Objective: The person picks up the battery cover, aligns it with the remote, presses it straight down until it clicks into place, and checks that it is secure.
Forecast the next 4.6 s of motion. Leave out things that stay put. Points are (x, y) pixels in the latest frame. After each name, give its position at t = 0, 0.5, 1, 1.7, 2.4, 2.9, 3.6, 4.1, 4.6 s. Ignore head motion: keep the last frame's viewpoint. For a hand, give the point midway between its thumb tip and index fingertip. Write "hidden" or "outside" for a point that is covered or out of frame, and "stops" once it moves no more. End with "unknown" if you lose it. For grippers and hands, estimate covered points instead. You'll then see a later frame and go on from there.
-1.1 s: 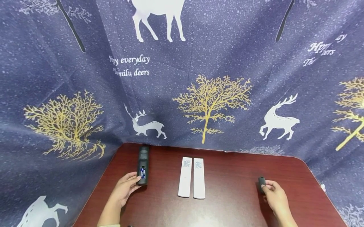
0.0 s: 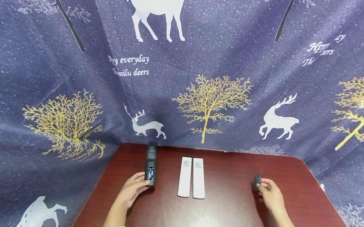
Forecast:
black remote control: (151, 165) (156, 165) (162, 167) (166, 166) (172, 166) (179, 167) (182, 168) (185, 169) (189, 170)
black battery cover: (258, 183) (254, 182) (250, 182) (245, 180) (238, 179) (233, 180) (225, 182) (220, 182) (215, 182)
left hand: (146, 178) (151, 178) (157, 179) (161, 178) (167, 179) (173, 179) (177, 181) (180, 180) (183, 181)
right hand: (259, 184) (256, 182) (253, 179) (246, 176) (239, 174) (233, 175) (225, 177) (220, 178) (215, 178)

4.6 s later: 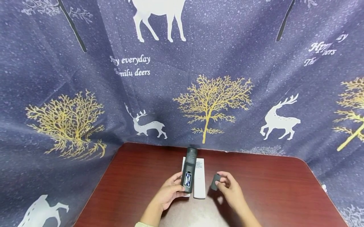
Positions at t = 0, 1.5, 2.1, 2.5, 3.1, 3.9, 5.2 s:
black remote control: (189, 170) (197, 171) (198, 171) stops
black battery cover: (216, 182) (202, 180) (198, 182) (197, 183) (197, 184) stops
left hand: (184, 181) (191, 184) (192, 184) stops
right hand: (216, 178) (202, 178) (198, 178) (197, 179) (197, 179) (203, 172) (203, 173)

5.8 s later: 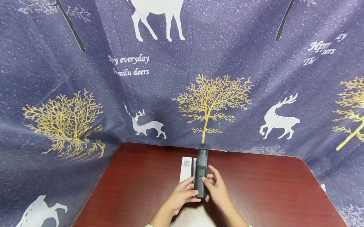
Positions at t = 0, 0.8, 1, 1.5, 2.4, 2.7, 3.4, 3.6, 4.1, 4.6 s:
black remote control: (201, 173) (208, 174) (209, 174) (213, 176) (215, 178) stops
black battery cover: (200, 185) (207, 186) (209, 187) (212, 188) (216, 190) stops
left hand: (196, 185) (201, 191) (202, 192) (204, 196) (210, 201) (211, 202) stops
right hand: (205, 172) (211, 173) (213, 173) (216, 175) (219, 177) (219, 178) (219, 178) stops

